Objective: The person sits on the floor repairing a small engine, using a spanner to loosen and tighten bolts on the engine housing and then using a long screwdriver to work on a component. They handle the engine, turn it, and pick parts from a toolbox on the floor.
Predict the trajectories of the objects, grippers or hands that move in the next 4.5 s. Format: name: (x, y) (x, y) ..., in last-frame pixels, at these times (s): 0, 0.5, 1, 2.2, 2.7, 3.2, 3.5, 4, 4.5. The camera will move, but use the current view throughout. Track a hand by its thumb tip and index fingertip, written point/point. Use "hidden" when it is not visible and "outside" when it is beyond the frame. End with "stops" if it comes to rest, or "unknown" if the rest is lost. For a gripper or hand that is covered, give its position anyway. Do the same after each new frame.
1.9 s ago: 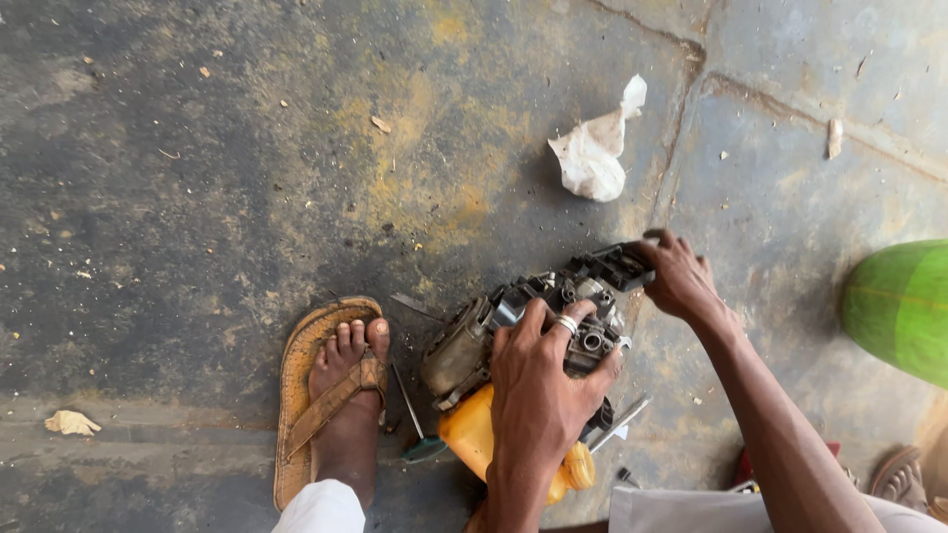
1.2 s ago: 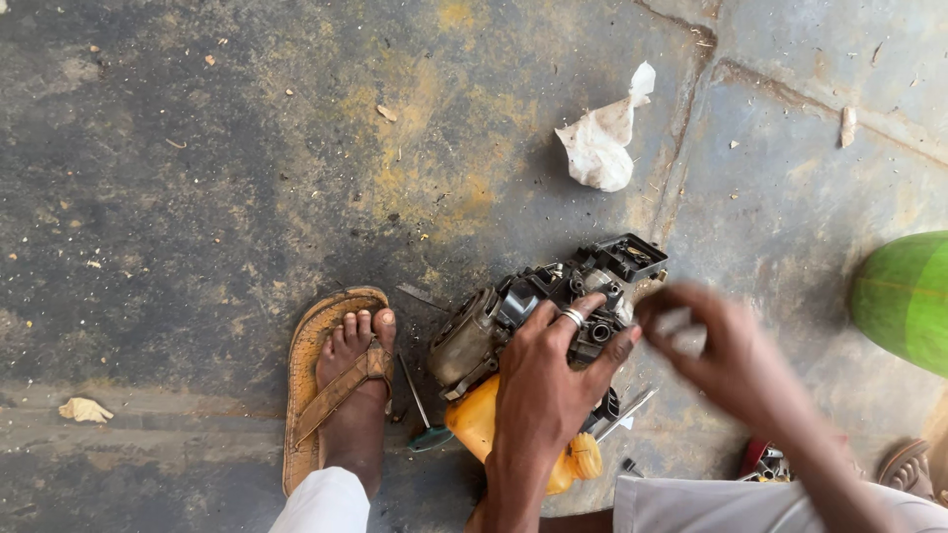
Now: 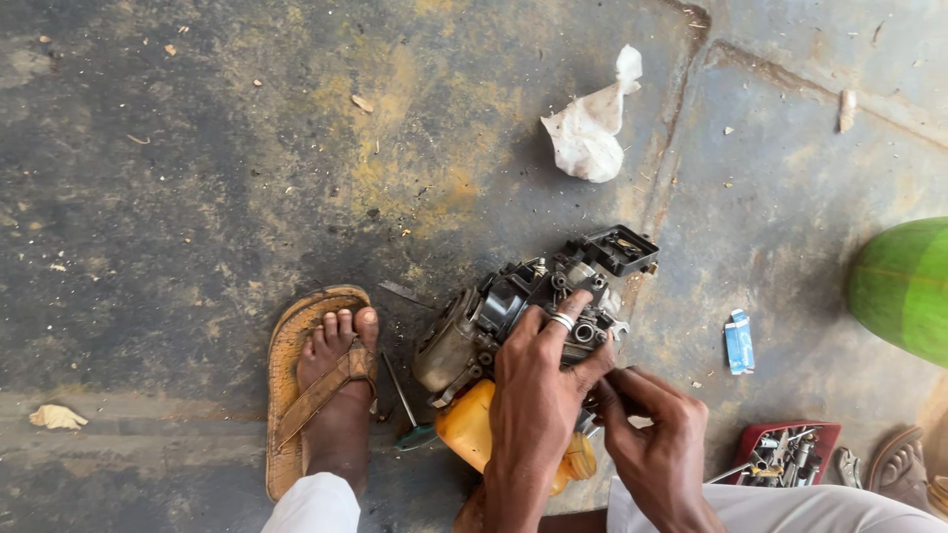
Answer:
small engine with yellow fuel tank: (501, 363) (498, 361) (513, 337) (498, 312) (490, 295) (476, 294) (470, 292) (482, 305) (503, 331)
small metal carburetor: (585, 326) (566, 319) (524, 316) (441, 243) (415, 229) (359, 214) (375, 238) (409, 257) (426, 263)
left hand: (619, 352)/(581, 296) (597, 334)/(570, 293) (557, 322)/(539, 280) (475, 260)/(458, 232) (462, 228)/(439, 206) (444, 242)/(425, 213) (451, 264)/(438, 230) (482, 368)/(495, 325) (427, 344)/(435, 273)
right hand: (604, 390)/(595, 378) (574, 375)/(570, 357) (558, 354)/(563, 336) (680, 488)/(661, 481) outside outside outside outside outside

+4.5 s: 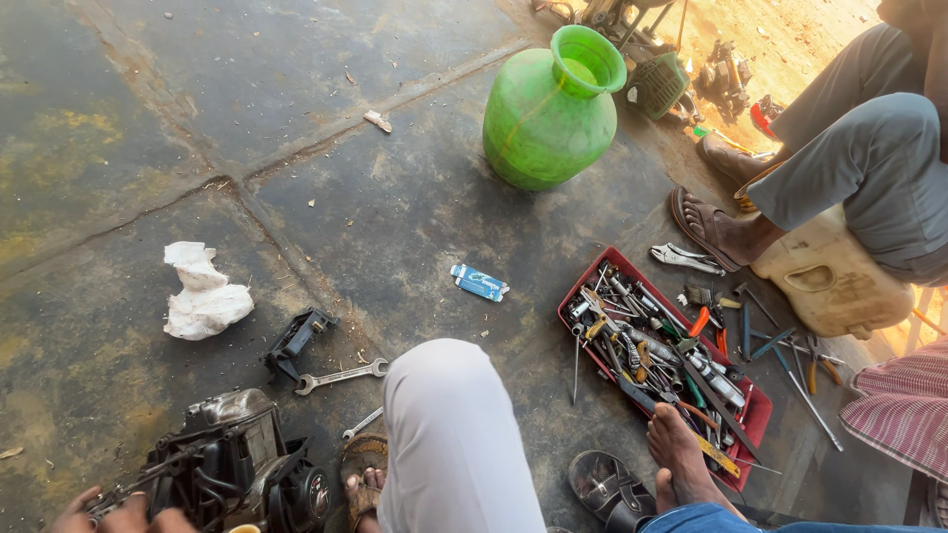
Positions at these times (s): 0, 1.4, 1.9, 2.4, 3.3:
small engine with yellow fuel tank: (234, 477) hidden hidden (200, 519) (230, 501)
small metal carburetor: (104, 506) hidden hidden outside outside
long steel screwdriver shaft: (436, 424) (436, 424) (436, 424) (436, 424) (431, 446)
right hand: (654, 388)/(644, 403) (638, 400)/(628, 408) (636, 392)/(633, 399) (636, 404)/(630, 416) (439, 427)/(457, 423)

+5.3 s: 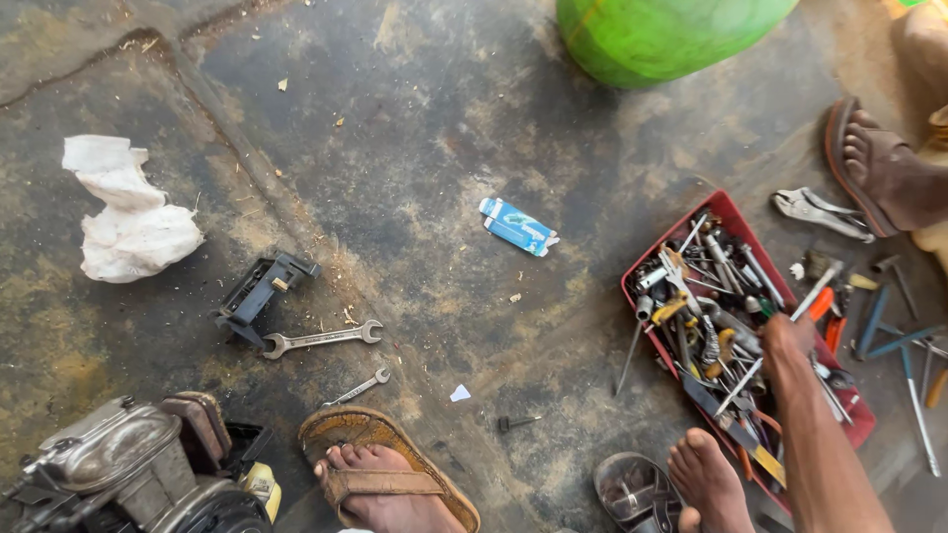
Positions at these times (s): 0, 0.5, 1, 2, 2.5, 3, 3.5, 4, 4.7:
long steel screwdriver shaft: (775, 341) (785, 301) (823, 266) outside hidden hidden outside outside outside
green screwdriver handle: (764, 308) (759, 309) (769, 286) outside outside outside outside outside outside
right hand: (777, 301)/(784, 275) (749, 300)/(781, 297) (764, 267)/(805, 269) outside/(123, 513) outside outside (96, 520)/(74, 515) (127, 513)/(95, 510) (200, 523)/(121, 525)

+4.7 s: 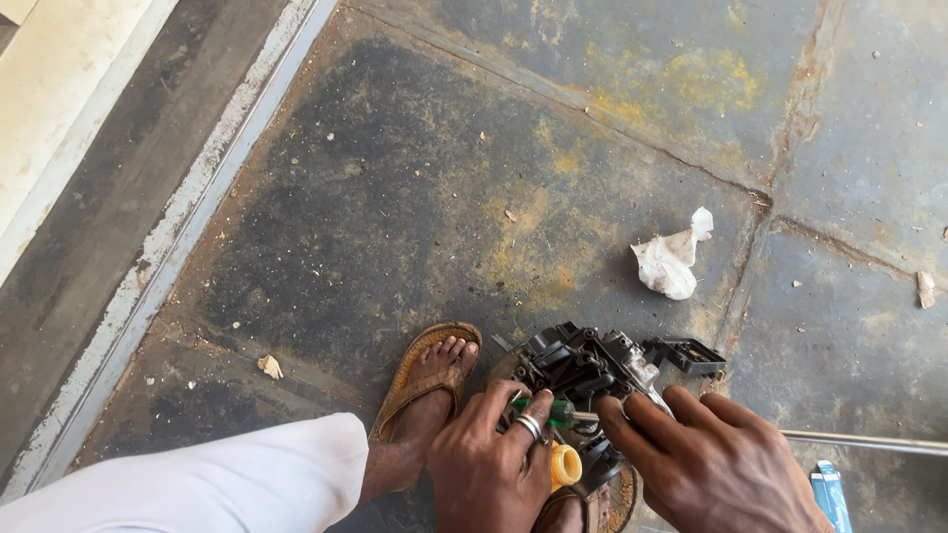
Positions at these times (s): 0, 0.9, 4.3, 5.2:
small metal carburetor: (512, 422) (507, 416) (346, 337) (350, 340)
long steel screwdriver shaft: (785, 435) (673, 169) (530, 409) (544, 391)
green screwdriver handle: (544, 410) (623, 408) hidden (713, 458)
left hand: (540, 437)/(540, 394) (563, 407)/(541, 383) (326, 301)/(332, 312) (329, 311)/(335, 321)
right hand: (643, 454)/(606, 404) (630, 366)/(609, 361) (655, 509)/(634, 470) (689, 450)/(694, 429)

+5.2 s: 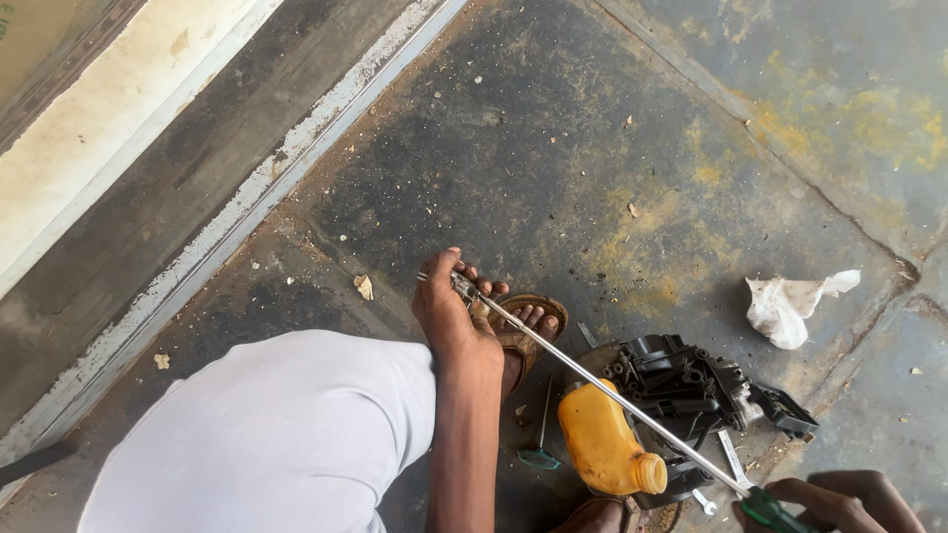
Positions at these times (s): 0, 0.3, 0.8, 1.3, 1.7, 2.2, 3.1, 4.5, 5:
small metal carburetor: (464, 286) (466, 289) (483, 289) (491, 294) (492, 295) (494, 296) (495, 294) (493, 297) (485, 297)
long steel screwdriver shaft: (607, 392) (611, 391) (615, 391) (616, 393) (620, 395) (622, 394) (622, 392) (624, 398) (619, 412)
green screwdriver handle: (776, 515) (792, 510) (794, 516) (765, 515) (807, 526) (804, 525) (806, 524) (807, 531) outside
left hand: (453, 251)/(453, 262) (456, 253)/(456, 264) (474, 257)/(477, 273) (486, 262)/(488, 280) (487, 262)/(491, 281) (487, 261)/(493, 282) (488, 261)/(497, 281) (483, 257)/(490, 274) (464, 252)/(472, 264)
right hand: (752, 499)/(761, 480) (748, 483)/(756, 478) (745, 493)/(763, 484) (754, 488)/(765, 494) (756, 497)/(774, 492) (764, 492)/(786, 475) (772, 490)/(775, 504) (763, 507)/(769, 476) (752, 519)/(754, 492)

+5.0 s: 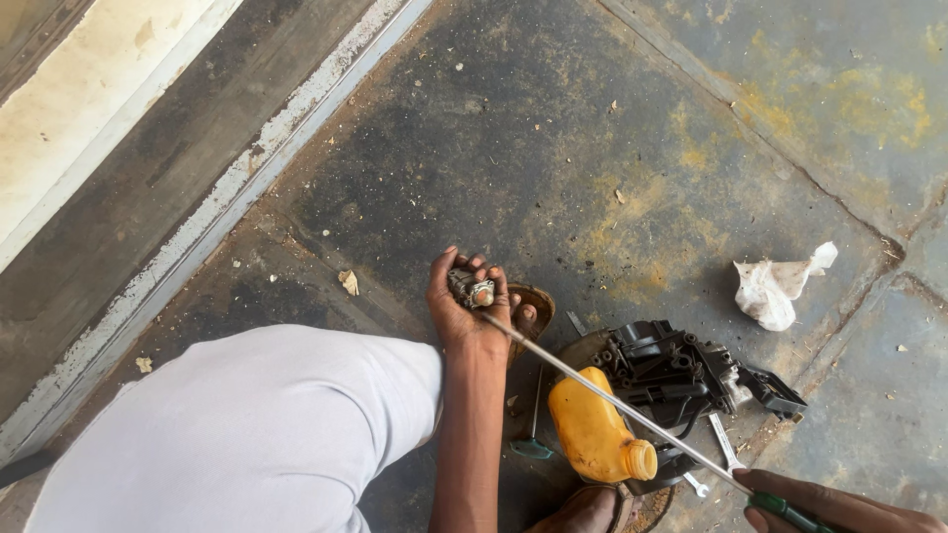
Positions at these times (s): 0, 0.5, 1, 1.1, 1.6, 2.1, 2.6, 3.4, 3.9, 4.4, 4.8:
long steel screwdriver shaft: (610, 400) (606, 397) (587, 408) (580, 406) (559, 398) (577, 397) (581, 397) (583, 390) (575, 393) (580, 389) (589, 389)
green screwdriver handle: (789, 515) (779, 512) (723, 522) (711, 522) (690, 516) (733, 509) (756, 520) (764, 512) (744, 514) (756, 511) (765, 506)
right hand: (743, 500)/(744, 473) (735, 498)/(733, 473) (722, 505)/(707, 489) (714, 505)/(698, 491) (693, 532)/(678, 491) (699, 501)/(719, 484) (703, 501)/(725, 485) (711, 494)/(729, 470) (705, 502)/(719, 492) (705, 491)/(716, 483) (711, 495)/(729, 473)

